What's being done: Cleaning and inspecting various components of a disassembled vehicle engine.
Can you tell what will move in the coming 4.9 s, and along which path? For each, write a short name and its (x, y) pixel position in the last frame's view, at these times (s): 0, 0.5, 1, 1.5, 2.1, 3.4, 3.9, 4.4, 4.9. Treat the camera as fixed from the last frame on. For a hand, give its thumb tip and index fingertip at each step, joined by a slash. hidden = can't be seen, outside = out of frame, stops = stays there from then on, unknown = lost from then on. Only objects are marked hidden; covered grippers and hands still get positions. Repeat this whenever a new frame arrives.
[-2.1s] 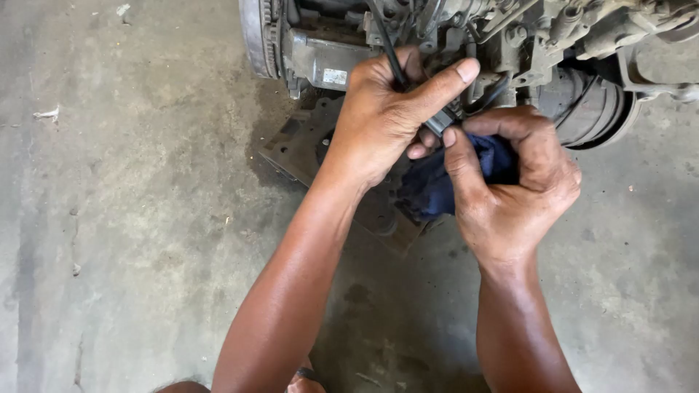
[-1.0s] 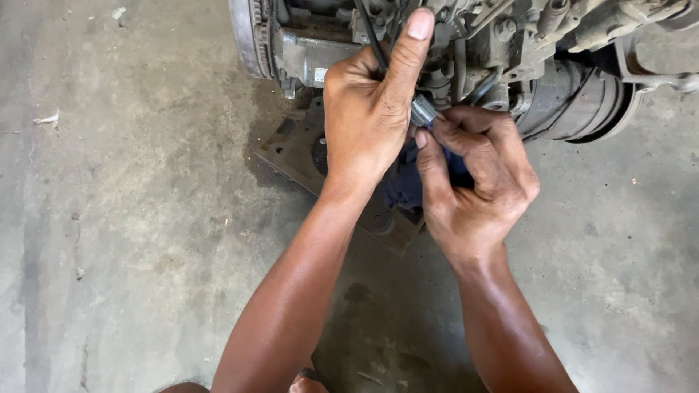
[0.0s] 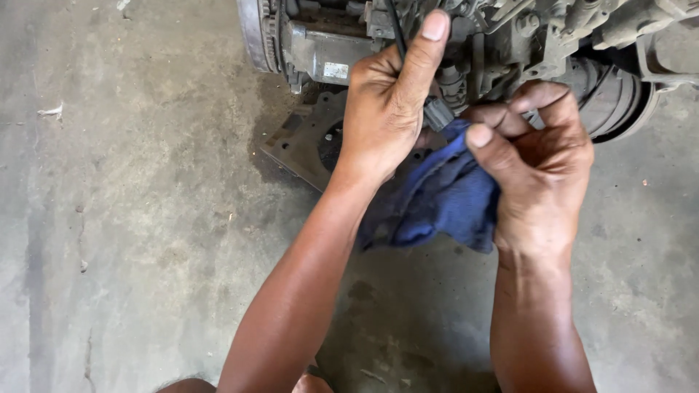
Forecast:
blue cloth rag: (442, 196) (481, 186) (433, 169) (424, 179) (403, 196) (477, 184) (469, 192) (456, 191) (484, 175)
grey connector on black cable: (437, 114) (428, 103) (409, 123) (393, 139) (390, 130) (348, 119) (403, 101) (429, 100) (451, 104)
left hand: (432, 34)/(420, 107) (415, 17)/(425, 84) (456, 58)/(435, 117) (402, 53)/(376, 131) (393, 48)/(395, 111) (339, 96)/(331, 91) (391, 87)/(381, 86) (407, 84)/(411, 71) (428, 81)/(441, 75)
right hand: (470, 137)/(518, 110) (510, 132)/(567, 113) (426, 137)/(443, 121) (468, 110)/(483, 127) (430, 133)/(440, 136) (514, 111)/(537, 120) (502, 118)/(521, 127) (487, 127)/(503, 123) (483, 133)/(517, 120)

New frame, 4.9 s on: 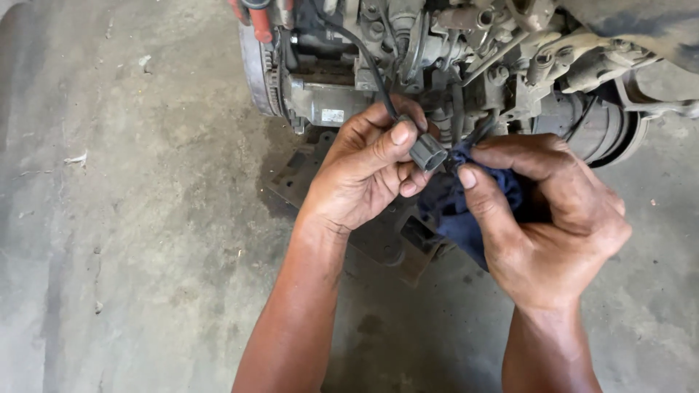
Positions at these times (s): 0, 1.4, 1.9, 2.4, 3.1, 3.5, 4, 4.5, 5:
blue cloth rag: (464, 213) (445, 214) (475, 246) (498, 230) (431, 222) (413, 222) (409, 210) (392, 230) (371, 228)
grey connector on black cable: (427, 151) (434, 136) (425, 151) (431, 156) (424, 167) (412, 171) (397, 157) (377, 191) (362, 198)
left hand: (403, 132)/(416, 125) (427, 111)/(426, 114) (418, 132)/(420, 131) (415, 135)/(427, 132) (425, 152)/(422, 144) (408, 158)/(409, 148) (392, 160)/(408, 131) (368, 140)/(360, 162) (377, 152)/(367, 162)
right hand: (461, 174)/(488, 162) (456, 172)/(452, 148) (506, 180)/(490, 160) (528, 174)/(519, 145) (442, 172)/(450, 160) (440, 170)/(438, 170) (412, 173)/(424, 158) (404, 170)/(406, 182) (371, 178)/(385, 172)

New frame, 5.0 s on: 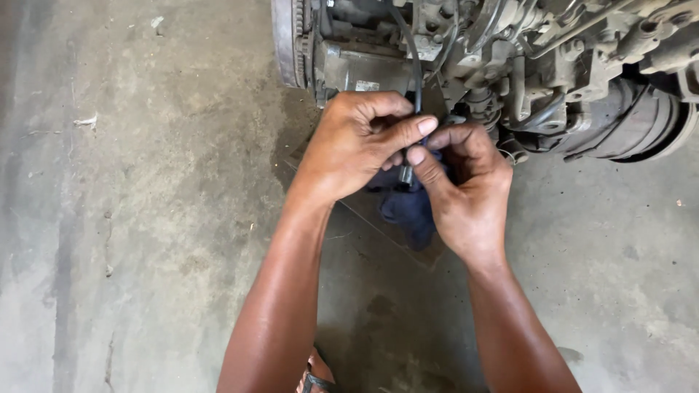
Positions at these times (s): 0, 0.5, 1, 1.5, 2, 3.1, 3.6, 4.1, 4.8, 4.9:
blue cloth rag: (411, 207) (418, 184) (362, 142) (319, 73) (351, 163) (384, 194) (361, 221) (428, 181) (442, 156) (456, 161)
grey connector on black cable: (406, 175) (398, 157) (370, 164) (342, 170) hidden hidden hidden (368, 112) stops
left hand: (429, 126)/(415, 137) (396, 171)/(404, 151) (351, 182)/(345, 147) (338, 184)/(316, 126) (341, 181)/(325, 165) (369, 170)/(352, 172) (366, 132)/(369, 128) (394, 203)/(404, 164) (415, 210)/(433, 150) (435, 217)/(439, 167)
right hand: (414, 155)/(431, 150) (442, 121)/(447, 125) (342, 143)/(361, 124) (342, 1)/(348, 13) (343, 159)/(346, 157) (423, 174)/(399, 193) (374, 221)/(365, 212) (418, 190)/(403, 188) (439, 156)/(416, 164) (458, 161)/(439, 157)

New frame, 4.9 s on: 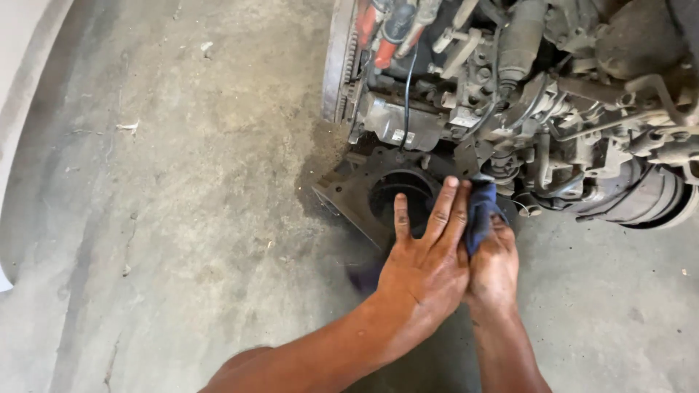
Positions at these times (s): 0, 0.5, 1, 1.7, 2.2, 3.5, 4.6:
blue cloth rag: (479, 213) (451, 245) (444, 213) (437, 259) (436, 260) (414, 254) (412, 262)
left hand: (457, 261)/(465, 216) (417, 273)/(428, 268) (440, 288)/(435, 268) outside/(355, 0) outside (382, 69)/(377, 72) outside/(378, 14)
right hand: (481, 213)/(463, 206) (455, 224)/(443, 227) (443, 212)/(428, 217) (443, 226)/(424, 235) (439, 232)/(420, 237) (419, 261)/(425, 242) (416, 264)/(420, 247)

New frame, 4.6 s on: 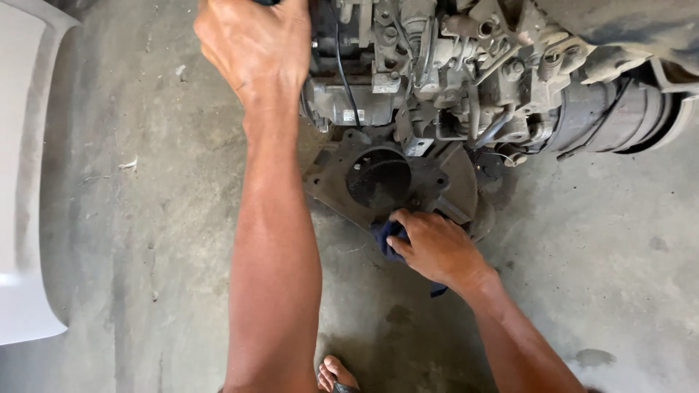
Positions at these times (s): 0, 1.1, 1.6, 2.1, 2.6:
blue cloth rag: (391, 238) (392, 237) (391, 238) (360, 162) (361, 91)
left hand: outside/(263, 2) outside outside (207, 2)/(256, 8) outside
right hand: (395, 240)/(398, 222) (394, 239)/(399, 221) (393, 242)/(397, 222) (303, 74)/(364, 25) outside

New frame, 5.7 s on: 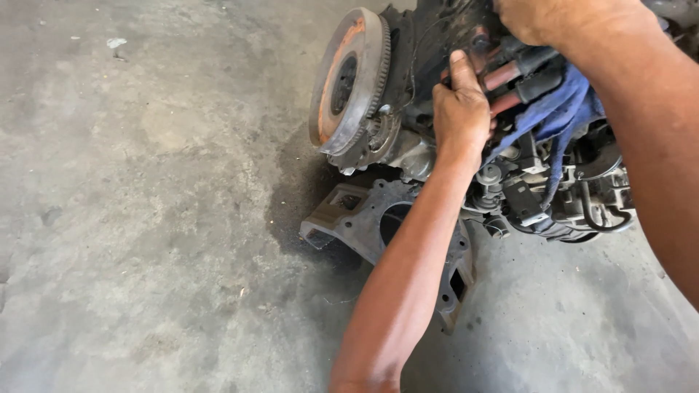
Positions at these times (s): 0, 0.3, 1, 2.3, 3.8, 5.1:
blue cloth rag: (559, 115) (557, 123) (533, 218) (528, 338) (522, 287) (587, 219)
grey connector on black cable: hidden hidden (418, 190) (418, 190) (542, 229) (609, 174)
left hand: (458, 56)/(471, 94) (461, 59)/(473, 98) (343, 100)/(340, 93) (378, 105)/(393, 125) (433, 150)/(427, 146) (603, 195)/(642, 164)
right hand: (638, 151)/(626, 144) (652, 54)/(623, 51) (499, 179)/(499, 158) (516, 310)/(507, 286) (554, 226)/(517, 191) (629, 208)/(665, 203)

